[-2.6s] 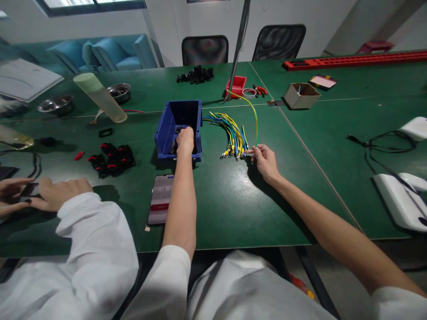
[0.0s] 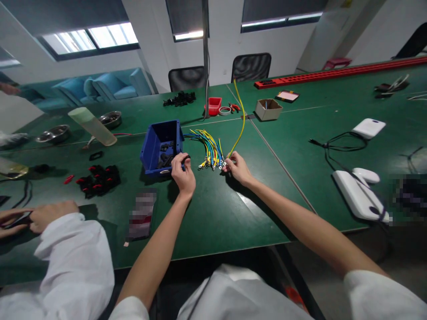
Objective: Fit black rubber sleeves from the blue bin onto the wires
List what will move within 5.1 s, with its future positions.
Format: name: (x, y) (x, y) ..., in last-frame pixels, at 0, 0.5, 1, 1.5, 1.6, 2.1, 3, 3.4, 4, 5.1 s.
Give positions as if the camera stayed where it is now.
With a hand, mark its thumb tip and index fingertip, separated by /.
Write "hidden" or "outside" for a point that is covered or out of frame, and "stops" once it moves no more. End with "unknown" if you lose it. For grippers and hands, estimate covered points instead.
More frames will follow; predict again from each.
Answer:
yellow-green wire with ring terminal: (244, 121) (249, 131) (237, 123) (253, 123) (247, 119) (258, 131) (272, 137) (268, 138) (261, 137) (255, 138)
black rubber sleeve: (186, 161) (200, 165) (203, 165) (197, 165) (197, 165) (208, 169) (210, 171) (211, 172) stops
left hand: (189, 160)/(190, 156) (202, 164)/(204, 164) (205, 166)/(206, 164) (200, 164)/(201, 162) (200, 164)/(201, 163) (210, 170)/(210, 168) (212, 172)/(215, 174) (213, 172)/(215, 173) (214, 173)/(215, 172) (216, 175)/(217, 174)
right hand: (226, 160)/(228, 159) (231, 154)/(233, 158) (235, 155)/(232, 165) (232, 157)/(231, 164) (232, 157)/(230, 164) (232, 156)/(234, 153) (234, 159)/(239, 160) (235, 157)/(239, 158) (233, 158)/(235, 157) (230, 160)/(232, 158)

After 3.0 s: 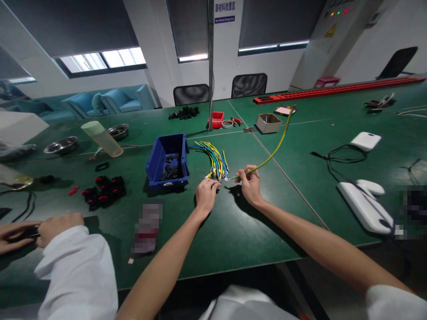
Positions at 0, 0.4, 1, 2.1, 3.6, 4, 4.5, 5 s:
yellow-green wire with ring terminal: (276, 150) (273, 151) (265, 151) (260, 151) (262, 152) (264, 153) (266, 152) (269, 153)

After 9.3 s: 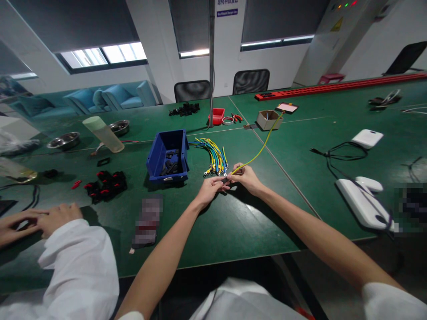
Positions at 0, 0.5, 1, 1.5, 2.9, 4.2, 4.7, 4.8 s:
right hand: (228, 177)/(234, 170) (229, 178)/(235, 170) (229, 177)/(235, 168) (230, 176)/(234, 168) (231, 175)/(236, 167) (230, 175)/(231, 162) stops

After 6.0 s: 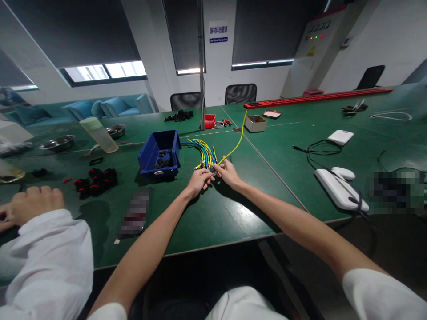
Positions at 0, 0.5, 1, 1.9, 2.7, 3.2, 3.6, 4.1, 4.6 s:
yellow-green wire with ring terminal: (240, 141) (239, 137) (228, 140) (233, 135) (234, 141) (236, 140) (238, 139) stops
black rubber sleeve: (213, 170) (213, 169) (217, 168) (228, 161) hidden hidden hidden hidden hidden
left hand: (213, 174)/(213, 177) (213, 173)/(214, 175) (207, 172)/(207, 173) (204, 173)/(205, 166) (195, 171)/(198, 169) (192, 172)/(197, 168) stops
right hand: (214, 165)/(217, 160) (214, 165)/(217, 156) (215, 167)/(217, 156) (227, 160)/(227, 152) (236, 158)/(236, 155) (241, 156)/(240, 152) (245, 157)/(243, 154) (247, 157)/(245, 154) (248, 158)/(246, 157)

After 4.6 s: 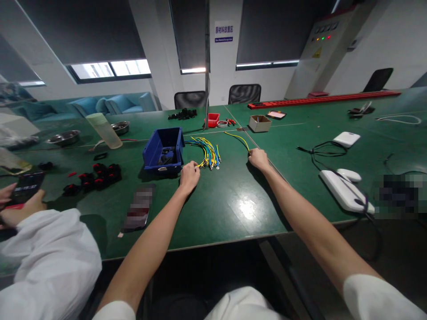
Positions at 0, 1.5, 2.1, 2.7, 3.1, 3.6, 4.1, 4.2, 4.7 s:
left hand: (197, 168)/(198, 167) (195, 166)/(199, 163) (198, 164)/(199, 164) (192, 163)/(194, 160) (182, 159)/(182, 155) (185, 158)/(186, 155) (188, 158)/(189, 157) stops

